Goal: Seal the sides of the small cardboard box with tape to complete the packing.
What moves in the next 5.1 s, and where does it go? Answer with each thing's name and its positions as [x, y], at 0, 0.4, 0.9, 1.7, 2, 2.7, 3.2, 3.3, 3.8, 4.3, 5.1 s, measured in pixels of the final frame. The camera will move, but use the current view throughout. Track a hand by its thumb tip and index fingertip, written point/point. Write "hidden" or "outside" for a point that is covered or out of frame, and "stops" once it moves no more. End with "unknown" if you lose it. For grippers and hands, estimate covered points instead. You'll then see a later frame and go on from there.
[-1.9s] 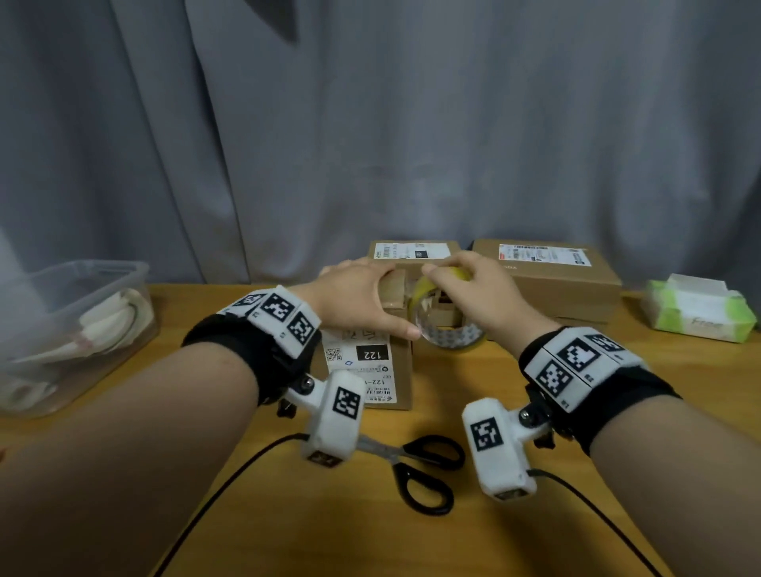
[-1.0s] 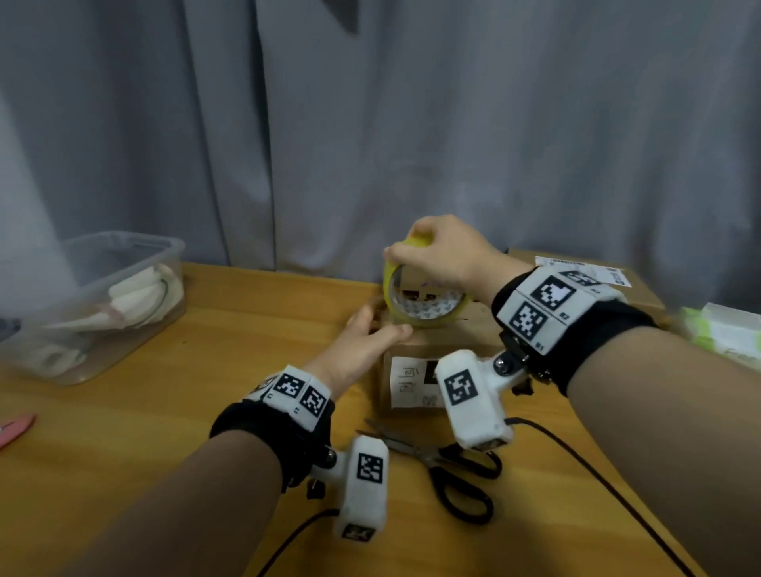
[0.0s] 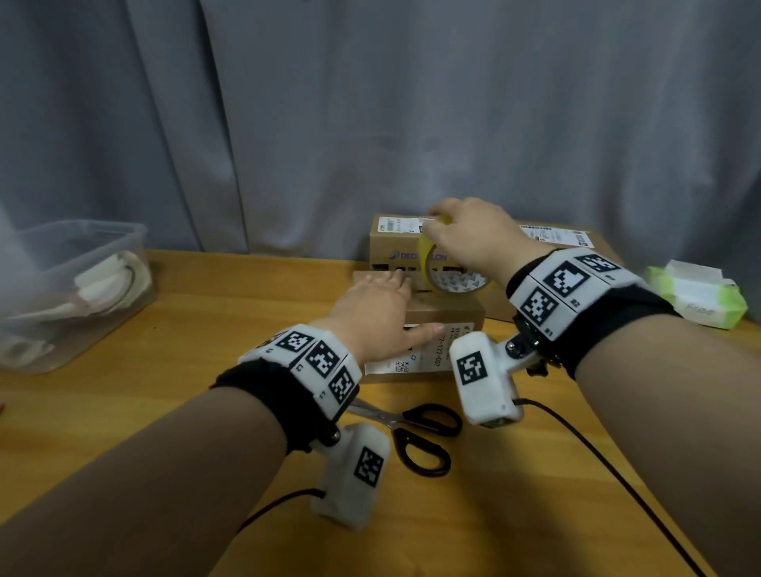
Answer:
small cardboard box with 122 label: [419, 324] [418, 323] [424, 327] [434, 324] [444, 304] [409, 319] [413, 320] [409, 318] [405, 310] [429, 311] [426, 313]
yellow tape roll: [454, 258] [496, 251] [529, 279] [506, 333] [497, 231] [506, 255] [503, 299] [500, 305] [461, 330] [390, 315] [365, 302]
left hand: [443, 327]/[410, 276] [437, 327]/[409, 271] [439, 329]/[414, 273] [483, 340]/[473, 264] [471, 284]/[435, 218] [410, 294]/[387, 245] [416, 292]/[412, 253] [406, 288]/[407, 251] [409, 273]/[421, 253] [398, 271]/[418, 257] [389, 269]/[376, 245]
right hand: [427, 221]/[428, 213] [445, 232]/[487, 233] [489, 245]/[511, 260] [472, 292]/[486, 305] [491, 173]/[496, 197] [459, 221]/[481, 238] [438, 257]/[466, 279] [440, 257]/[457, 282] [442, 274]/[453, 301] [420, 256]/[414, 235] [403, 257]/[460, 239]

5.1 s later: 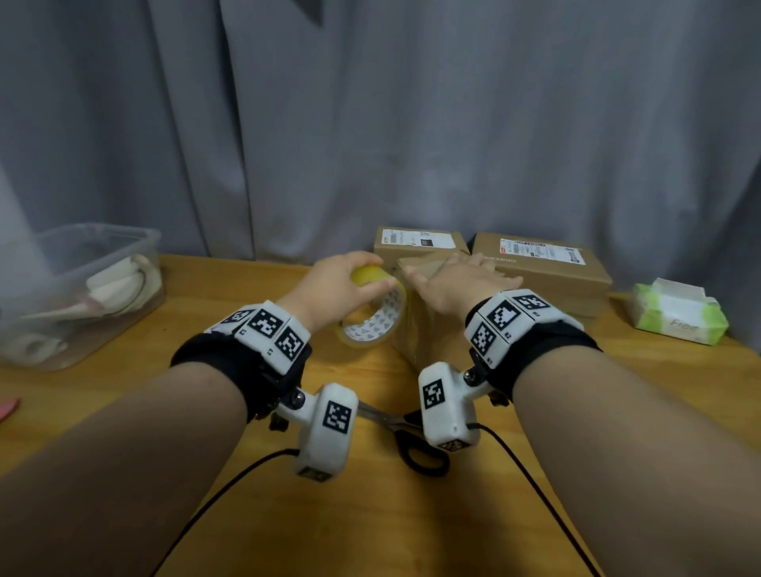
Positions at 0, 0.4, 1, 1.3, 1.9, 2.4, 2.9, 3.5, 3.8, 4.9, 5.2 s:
small cardboard box with 122 label: [428, 321] [431, 317] [435, 325] [435, 325] [408, 321] [410, 325] [423, 313] [427, 321] stops
yellow tape roll: [371, 309] [368, 312] [370, 315] [349, 329] [339, 346] [347, 337] [354, 329] [357, 332] [355, 340] [357, 351] [362, 352]
black-handled scissors: [407, 433] [407, 433] [408, 428] [469, 324] [395, 263] [399, 260] [447, 266] [479, 326] [470, 326] [456, 328] [460, 330]
left hand: [395, 280]/[383, 256] [397, 285]/[390, 261] [403, 281]/[387, 265] [386, 294]/[370, 281] [369, 301]/[368, 309] [376, 279]/[378, 293] [396, 280]/[381, 293] [384, 286]/[378, 300] [383, 294]/[379, 307] [394, 302]/[393, 313] [392, 301]/[396, 313]
right hand: [407, 269]/[461, 253] [416, 253]/[457, 252] [417, 451]/[401, 404] [491, 339]/[471, 319] [394, 271]/[397, 253] [393, 276]/[403, 252] [420, 250]/[421, 288] [478, 302]/[463, 372] [466, 306]/[453, 368] [442, 300]/[432, 361] [448, 306]/[439, 359]

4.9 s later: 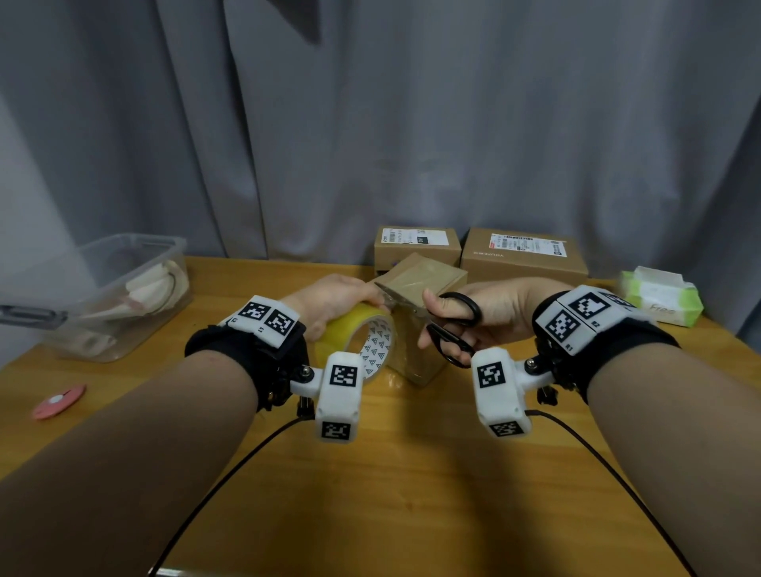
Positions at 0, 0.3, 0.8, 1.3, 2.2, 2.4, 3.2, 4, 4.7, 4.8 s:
small cardboard box with 122 label: [416, 315] [416, 315] [416, 315] [416, 315] [416, 315] [416, 315] [416, 315] [427, 319] [357, 278] [347, 278]
yellow tape roll: [358, 340] [362, 341] [355, 355] [331, 388] [343, 400] [346, 396] [351, 394] [321, 394] [296, 393] [296, 393]
black-handled scissors: [438, 320] [441, 321] [432, 322] [432, 378] [414, 390] stops
left hand: [388, 299]/[387, 308] [386, 298]/[390, 307] [381, 309]/[378, 316] [354, 335]/[356, 344] [371, 366]/[362, 348] [370, 364]/[367, 354] [368, 363]/[361, 361] [454, 306]/[415, 242] [311, 253]/[321, 265] [308, 241]/[312, 274]
right hand: [419, 300]/[420, 348] [423, 304]/[425, 346] [414, 330]/[425, 346] [414, 397]/[435, 386] [372, 345]/[374, 352] [376, 346]/[378, 322] [369, 360]/[395, 378] [456, 311]/[453, 292] [411, 260]/[405, 265] [397, 263]/[397, 267]

